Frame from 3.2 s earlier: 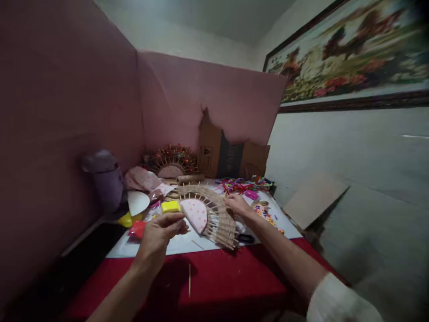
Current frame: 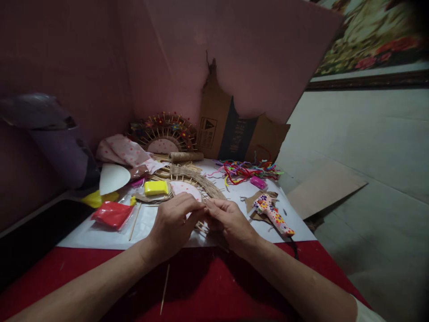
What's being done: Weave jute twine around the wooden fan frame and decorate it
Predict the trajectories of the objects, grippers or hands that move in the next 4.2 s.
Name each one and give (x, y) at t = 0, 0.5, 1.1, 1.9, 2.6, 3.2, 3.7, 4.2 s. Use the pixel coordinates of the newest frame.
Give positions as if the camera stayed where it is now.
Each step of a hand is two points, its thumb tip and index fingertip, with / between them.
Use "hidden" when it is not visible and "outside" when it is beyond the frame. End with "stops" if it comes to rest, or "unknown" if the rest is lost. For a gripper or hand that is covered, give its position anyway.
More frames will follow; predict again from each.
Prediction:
jute-woven fan frame with pink dotted center: (193, 190) (193, 190) (193, 190) (199, 196) (219, 203) (227, 218) (224, 227) (225, 229)
left hand: (205, 208)/(205, 211) (190, 189)/(182, 209) unknown
right hand: (206, 200)/(206, 217) (237, 173)/(240, 181) (246, 170)/(250, 182) (225, 187)/(227, 192) (264, 159)/(235, 169) (236, 187)/(232, 190) (232, 190)/(228, 192) (233, 192)/(227, 191)

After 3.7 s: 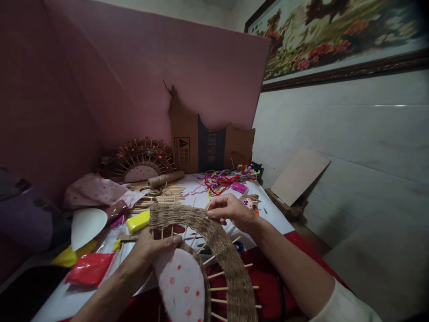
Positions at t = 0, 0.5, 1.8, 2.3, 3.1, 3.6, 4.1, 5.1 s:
jute-woven fan frame with pink dotted center: (202, 258) (203, 261) (205, 271) (206, 269) (202, 264) (201, 260) (197, 243) (189, 233)
left hand: (184, 237)/(183, 227) (186, 239)/(184, 228) (195, 248)/(197, 233) (196, 247)/(196, 232) (186, 236)/(183, 229) (183, 234)/(178, 234) (176, 229)/(174, 227) (166, 225)/(166, 219)
right hand: (209, 214)/(207, 216) (209, 217)/(206, 215) (205, 224)/(202, 212) (206, 219)/(205, 206) (208, 223)/(205, 209) (207, 208)/(205, 206) (208, 216)/(208, 212) (210, 201)/(208, 203)

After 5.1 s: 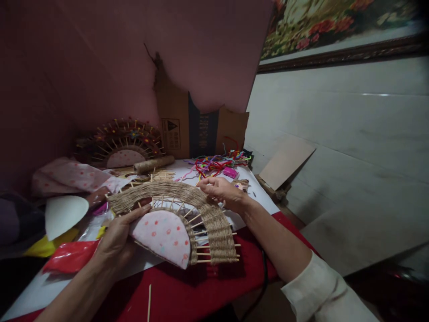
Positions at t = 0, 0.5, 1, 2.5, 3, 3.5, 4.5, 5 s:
jute-woven fan frame with pink dotted center: (177, 218) (181, 220) (186, 226) (187, 258) (187, 259) stops
left hand: (153, 211)/(152, 206) (155, 212)/(156, 209) (126, 197)/(127, 194) (159, 218)/(160, 212) (160, 217)/(163, 208) (162, 218)/(165, 211) (166, 219)/(169, 210) (168, 228)/(172, 210)
right hand: (200, 186)/(197, 188) (199, 187)/(197, 186) (198, 189)/(201, 194) (191, 212)/(194, 214) (186, 214)/(181, 203) (182, 212)/(177, 208) (176, 220)/(182, 219) (175, 220)/(184, 219)

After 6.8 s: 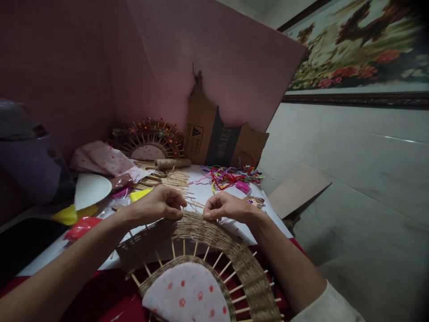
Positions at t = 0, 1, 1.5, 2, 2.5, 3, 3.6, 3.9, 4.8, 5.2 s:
jute-woven fan frame with pink dotted center: (198, 264) (202, 258) (203, 259) (205, 258) (204, 257) (202, 257) (202, 258) stops
left hand: (185, 216)/(185, 208) (185, 214)/(185, 206) (186, 211)/(185, 206) (176, 220)/(180, 207) (173, 220)/(177, 213) (172, 217)/(188, 201) (171, 216)/(184, 206) (173, 216)/(183, 206) (181, 215)/(181, 208) (182, 215)/(181, 208)

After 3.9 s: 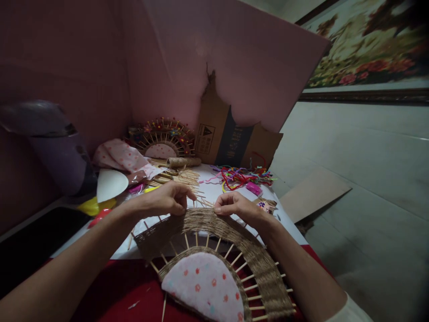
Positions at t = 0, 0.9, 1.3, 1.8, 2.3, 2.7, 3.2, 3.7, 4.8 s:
left hand: (186, 212)/(195, 203) (194, 211)/(193, 205) (195, 212)/(193, 205) (203, 211)/(202, 212) (202, 210)/(198, 216) (204, 210)/(197, 214) (206, 210)/(199, 215) (204, 210)/(198, 215) (204, 208)/(196, 214)
right hand: (216, 212)/(218, 213) (215, 213)/(216, 214) (214, 212)/(215, 214) (211, 214)/(213, 216) (210, 214)/(213, 216) (211, 214)/(213, 215) (215, 200)/(215, 218) (217, 216)/(215, 216) (204, 211)/(205, 212)

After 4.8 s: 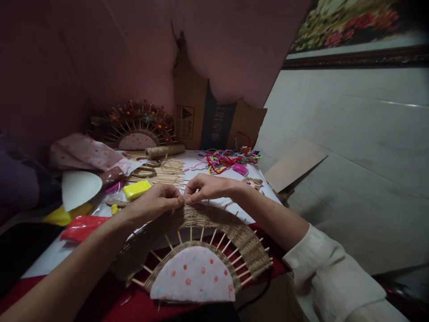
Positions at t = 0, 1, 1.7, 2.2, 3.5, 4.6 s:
left hand: (186, 201)/(179, 208) (165, 207)/(174, 197) (186, 200)/(182, 206) (189, 199)/(184, 203) (188, 196)/(188, 196) (187, 197)/(189, 196)
right hand: (187, 204)/(189, 204) (189, 199)/(190, 200) (187, 199)/(189, 200) (193, 189)/(189, 191) (255, 197)/(255, 188) unknown

